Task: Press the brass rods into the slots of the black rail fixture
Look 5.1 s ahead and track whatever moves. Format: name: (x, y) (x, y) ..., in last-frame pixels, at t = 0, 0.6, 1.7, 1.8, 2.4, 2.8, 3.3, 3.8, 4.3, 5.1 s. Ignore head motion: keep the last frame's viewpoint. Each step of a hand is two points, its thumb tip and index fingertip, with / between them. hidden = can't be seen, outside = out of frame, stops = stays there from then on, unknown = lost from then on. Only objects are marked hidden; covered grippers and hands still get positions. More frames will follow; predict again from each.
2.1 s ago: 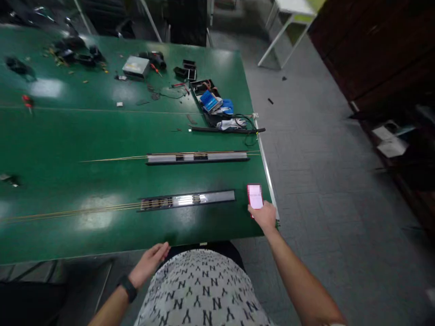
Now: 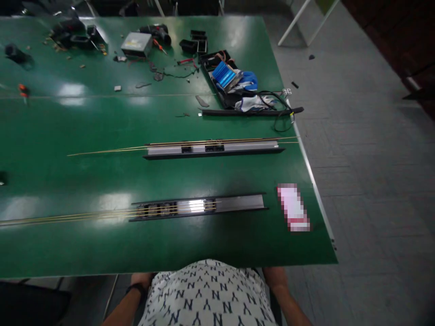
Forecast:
thin brass rod: (88, 213) (88, 213) (88, 213) (88, 213) (101, 208) (104, 207) (111, 205) (124, 201) (125, 200) (124, 195)
right hand: (260, 256)/(262, 260) (263, 258)/(264, 260) (237, 236)/(237, 225) (231, 220)/(232, 210) (216, 200)/(219, 202) (216, 200)/(218, 204) (223, 198)/(225, 204) (229, 196)/(233, 204) stops

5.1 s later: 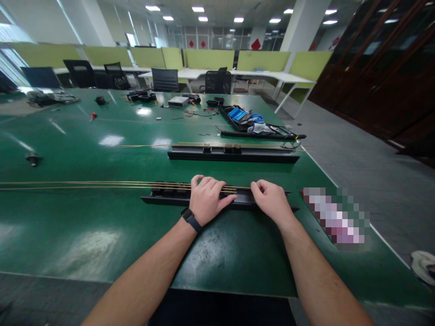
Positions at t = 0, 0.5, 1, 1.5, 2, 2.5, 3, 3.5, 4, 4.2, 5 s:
thin brass rod: (139, 182) (140, 182) (144, 181) (142, 182) (136, 181) (132, 183) (127, 183) (125, 184) (122, 191) (124, 191) (128, 189)
black rail fixture: (220, 197) (220, 197) (220, 197) (220, 197) (220, 197) (220, 197) (220, 197) (219, 200) (219, 206) stops
left hand: (236, 196)/(226, 187) (236, 196)/(226, 187) (236, 196)/(226, 187) (236, 195)/(225, 187) (236, 196)/(227, 187) (235, 196)/(226, 186) (235, 196)/(226, 185) (235, 198)/(225, 188) (237, 204)/(225, 194) stops
right hand: (252, 183)/(257, 196) (254, 183)/(259, 196) (257, 183)/(261, 195) (256, 182)/(260, 195) (244, 183)/(246, 193) (242, 182)/(245, 193) (237, 182)/(240, 192) (238, 184)/(241, 195) (240, 190)/(244, 201) stops

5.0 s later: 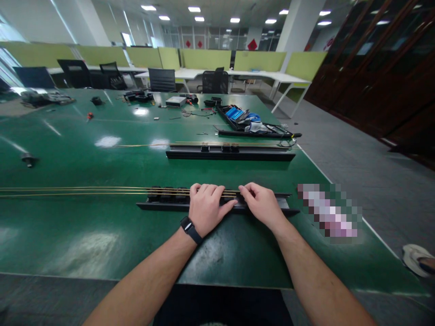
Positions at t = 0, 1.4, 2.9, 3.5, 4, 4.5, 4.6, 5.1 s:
thin brass rod: (128, 187) (128, 188) (132, 188) (133, 188) (133, 189) (135, 188) stops

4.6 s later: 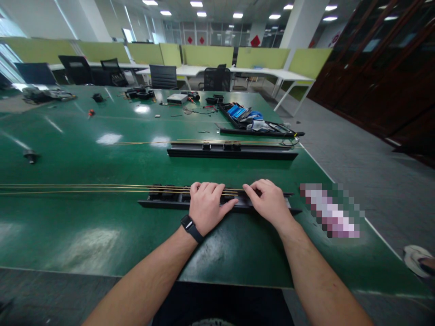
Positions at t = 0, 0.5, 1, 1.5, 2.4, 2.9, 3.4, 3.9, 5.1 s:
thin brass rod: (136, 186) (139, 185) (142, 185) (145, 186) (149, 186) (152, 186) (153, 186) (155, 186) (164, 186)

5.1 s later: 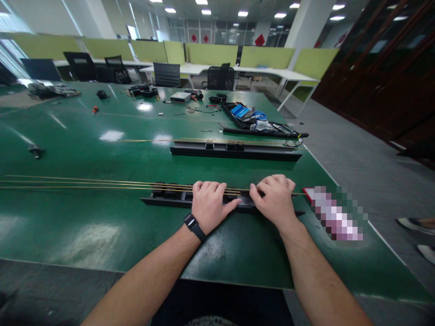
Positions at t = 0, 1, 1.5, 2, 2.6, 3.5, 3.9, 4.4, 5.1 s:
thin brass rod: (167, 184) (172, 185) (177, 185) (179, 185) (182, 185) (179, 186) (179, 185) (185, 185) (186, 185)

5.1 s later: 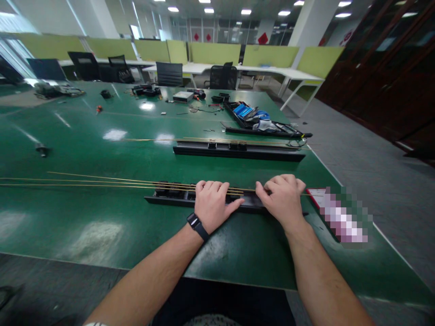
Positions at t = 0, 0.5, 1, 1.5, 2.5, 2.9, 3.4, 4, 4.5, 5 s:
thin brass rod: (188, 185) (190, 185) (192, 186) (193, 186) (195, 185) (198, 186) (198, 186) (198, 185) stops

